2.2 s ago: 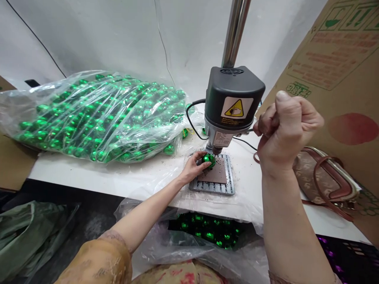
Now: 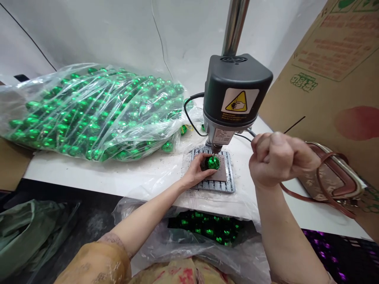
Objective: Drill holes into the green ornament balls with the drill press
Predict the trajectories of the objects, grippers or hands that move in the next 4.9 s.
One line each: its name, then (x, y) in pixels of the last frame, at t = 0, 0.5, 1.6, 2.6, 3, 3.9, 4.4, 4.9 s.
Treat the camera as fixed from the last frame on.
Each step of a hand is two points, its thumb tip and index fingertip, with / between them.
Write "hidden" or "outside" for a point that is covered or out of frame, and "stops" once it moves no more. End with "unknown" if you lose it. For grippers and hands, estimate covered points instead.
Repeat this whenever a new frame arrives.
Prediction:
drill press feed lever: (252, 133) (255, 126) (254, 127) (256, 128) (256, 128) (253, 132) (252, 135) (256, 126)
green ornament ball: (213, 163) (208, 228) hidden hidden hidden hidden hidden hidden
green ornament ball: hidden hidden (189, 149) (211, 158) (212, 162) stops
left hand: (217, 170)/(212, 156) (208, 241)/(214, 234) (184, 143)/(185, 141) (212, 162)/(211, 151) (214, 169)/(212, 155) (215, 170)/(211, 156) stops
right hand: (272, 135)/(274, 163) (285, 97)/(285, 132) (285, 101)/(284, 135) (289, 100)/(284, 136) (289, 101)/(283, 136) (281, 125)/(282, 156) (268, 141)/(273, 165) (278, 99)/(282, 130)

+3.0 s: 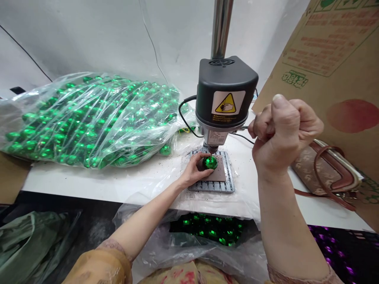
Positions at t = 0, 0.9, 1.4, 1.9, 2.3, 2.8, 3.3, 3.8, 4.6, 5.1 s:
green ornament ball: (210, 163) (211, 163) (211, 163) (209, 163) (211, 224) hidden hidden hidden hidden hidden
green ornament ball: hidden hidden hidden hidden hidden hidden (188, 139) (193, 157) (209, 163) (210, 163)
left hand: (213, 170)/(210, 156) (214, 171)/(209, 157) (214, 171)/(210, 157) (213, 169)/(207, 158) (216, 241)/(217, 227) unknown
right hand: (276, 100)/(274, 134) (270, 124)/(275, 153) (260, 139)/(267, 162) (266, 98)/(272, 128) (269, 87)/(275, 119) (269, 86)/(272, 120) (271, 87)/(271, 120) (275, 87)/(275, 121) (285, 77)/(276, 121) (277, 91)/(273, 129)

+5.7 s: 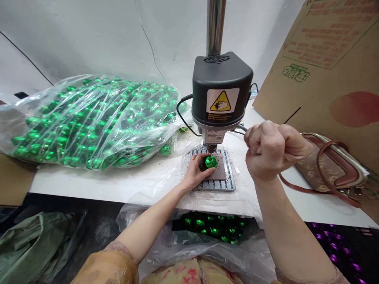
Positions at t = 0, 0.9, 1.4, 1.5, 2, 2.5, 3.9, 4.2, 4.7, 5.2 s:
drill press feed lever: (243, 129) (243, 132) (244, 123) (243, 122) (242, 120) (241, 120) (246, 124) (245, 125) (244, 128) (242, 132)
green ornament ball: (210, 162) (210, 163) (211, 192) (212, 228) hidden hidden hidden hidden hidden hidden
left hand: (214, 168)/(209, 155) (214, 168)/(209, 155) (220, 199)/(210, 186) (220, 245)/(213, 220) (188, 132)/(193, 130) unknown
right hand: (263, 126)/(270, 153) (252, 146)/(264, 166) (265, 83)/(270, 117) (266, 86)/(268, 120) (264, 88)/(269, 122) (266, 88)/(270, 123) (273, 84)/(271, 123) (273, 86)/(271, 124) (267, 115)/(271, 150) (259, 136)/(268, 160)

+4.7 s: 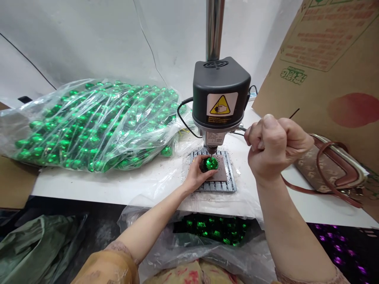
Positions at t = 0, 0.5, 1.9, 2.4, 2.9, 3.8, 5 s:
drill press feed lever: (243, 130) (242, 134) (244, 118) (242, 117) (242, 117) (245, 121) (242, 129)
green ornament ball: hidden hidden hidden hidden (192, 132) (208, 161) (211, 164)
left hand: (217, 171)/(209, 157) (217, 170)/(209, 157) (192, 183)/(195, 183) (207, 126)/(205, 123) (197, 136)/(193, 130) (211, 166)/(205, 155) (216, 170)/(211, 157)
right hand: (265, 118)/(271, 151) (258, 137)/(267, 161) (259, 80)/(264, 107) (257, 81)/(264, 110) (257, 79)/(265, 109) (263, 75)/(268, 107) (264, 113)/(268, 146)

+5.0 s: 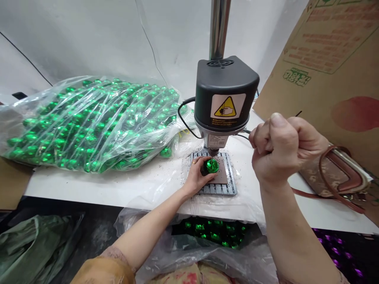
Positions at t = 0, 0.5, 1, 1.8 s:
right hand: (272, 116)/(275, 151) (271, 125)/(281, 157) (262, 144)/(272, 166) (268, 106)/(277, 140)

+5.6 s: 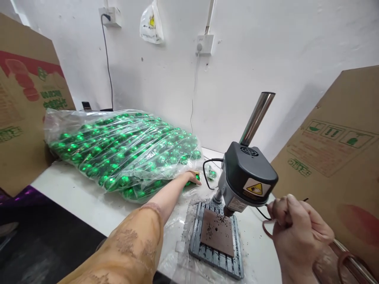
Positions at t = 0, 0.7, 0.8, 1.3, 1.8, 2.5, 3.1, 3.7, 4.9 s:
green ornament ball: (197, 177) (191, 199) (193, 197) (197, 196) (211, 215) (219, 224) (221, 226) stops
left hand: (201, 186)/(200, 177) (193, 209)/(198, 201) (195, 203)/(197, 195) (196, 193)/(197, 186) (216, 218)/(212, 205) (225, 236)/(221, 214) stops
right hand: (284, 195)/(291, 225) (289, 197)/(290, 223) (289, 196)/(290, 224) (292, 197)/(292, 224) (293, 197)/(295, 225) (295, 198)/(298, 227) (294, 202)/(297, 231) (293, 206)/(299, 235) (278, 229)/(288, 254)

